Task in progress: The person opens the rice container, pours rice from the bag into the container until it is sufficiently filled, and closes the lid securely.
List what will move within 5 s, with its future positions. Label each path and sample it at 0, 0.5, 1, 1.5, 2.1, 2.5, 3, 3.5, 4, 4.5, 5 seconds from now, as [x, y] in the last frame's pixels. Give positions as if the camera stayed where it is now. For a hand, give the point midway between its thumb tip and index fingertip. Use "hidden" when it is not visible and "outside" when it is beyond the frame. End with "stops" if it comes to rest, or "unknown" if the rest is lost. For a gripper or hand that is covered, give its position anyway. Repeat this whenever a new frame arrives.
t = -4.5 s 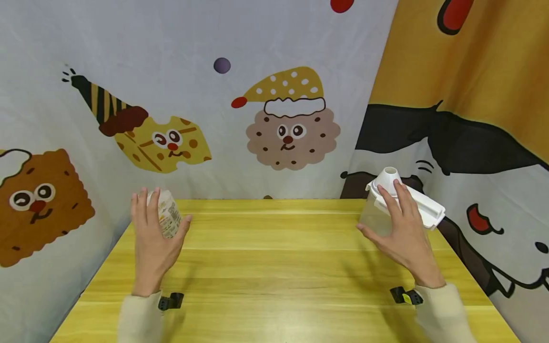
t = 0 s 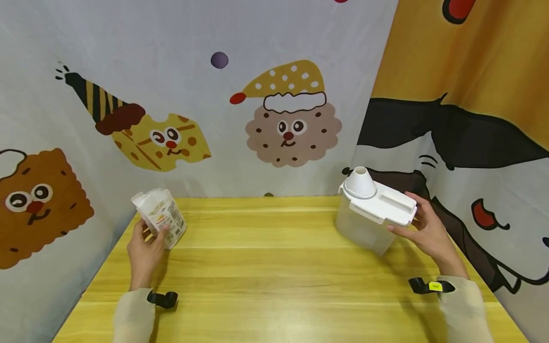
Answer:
translucent rice container with white lid: [372, 212] [361, 214] [350, 216] [340, 219] [329, 222] [322, 225] [312, 227] [303, 228] [300, 227] [296, 227] [293, 226]
left hand: [156, 221] [156, 221] [156, 221] [156, 221] [156, 221] [156, 221] [154, 221] [140, 215] [149, 207] [178, 204] [206, 208]
right hand: [401, 210] [387, 211] [375, 213] [366, 216] [354, 219] [348, 221] [338, 224] [329, 222] [325, 221] [321, 220] [317, 219]

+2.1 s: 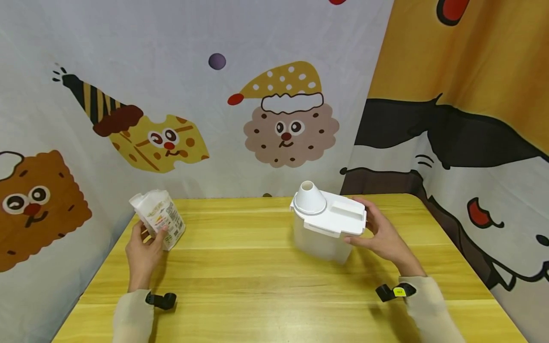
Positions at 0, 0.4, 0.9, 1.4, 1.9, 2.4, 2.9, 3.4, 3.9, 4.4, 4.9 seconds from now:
translucent rice container with white lid: [327, 222] [320, 225] [310, 227] [301, 228] [298, 227] [294, 227] [291, 226] [288, 226] [284, 226] stops
left hand: [154, 222] [155, 222] [153, 222] [139, 216] [147, 208] [176, 205] [204, 209] [228, 215] [257, 223] [284, 233] [297, 239]
right hand: [352, 219] [345, 220] [336, 223] [327, 222] [323, 220] [319, 219] [315, 219] [312, 219] [308, 218] [306, 223] [303, 221]

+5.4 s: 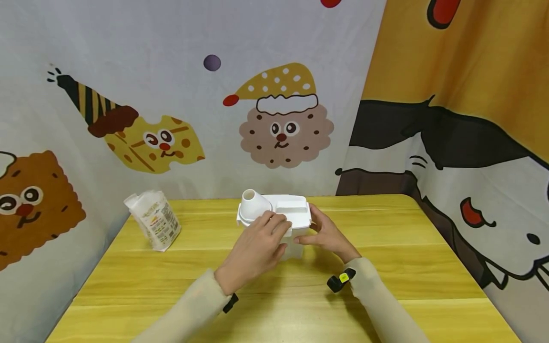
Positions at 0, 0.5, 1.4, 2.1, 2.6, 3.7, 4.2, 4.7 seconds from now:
left hand: [288, 236] [286, 233] [285, 231] [290, 231] [289, 232] [287, 238] [273, 219] [257, 200]

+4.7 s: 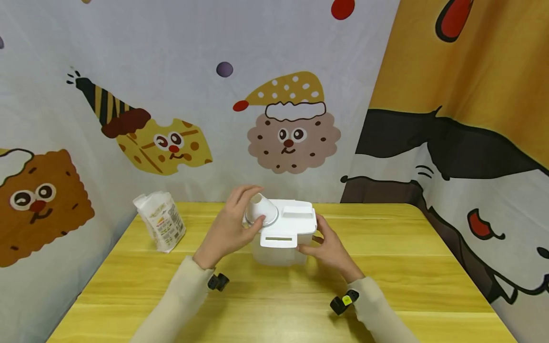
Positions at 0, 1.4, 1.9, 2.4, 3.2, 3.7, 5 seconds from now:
left hand: [264, 203] [268, 213] [269, 215] [269, 214] [273, 217] [280, 223] [280, 225]

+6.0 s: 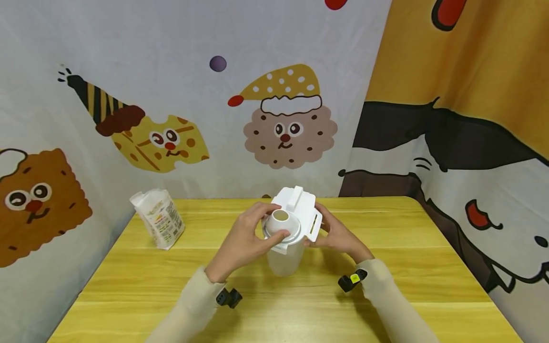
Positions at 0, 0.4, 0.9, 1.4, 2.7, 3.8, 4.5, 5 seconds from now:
left hand: [287, 223] [286, 227] [289, 235] [289, 238] [286, 226] [287, 226] [289, 229] [289, 240]

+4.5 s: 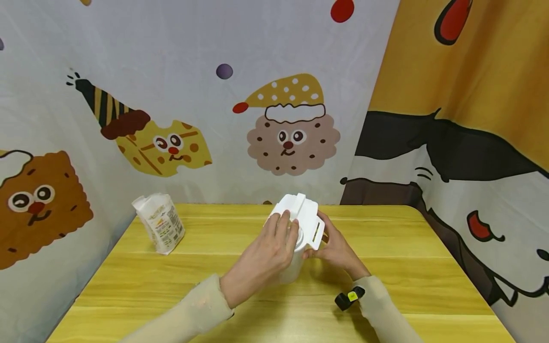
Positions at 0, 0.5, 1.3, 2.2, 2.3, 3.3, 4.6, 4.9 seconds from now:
right hand: [309, 231] [308, 233] [309, 232] [307, 237] [307, 236] [308, 237] [307, 245] [310, 246]

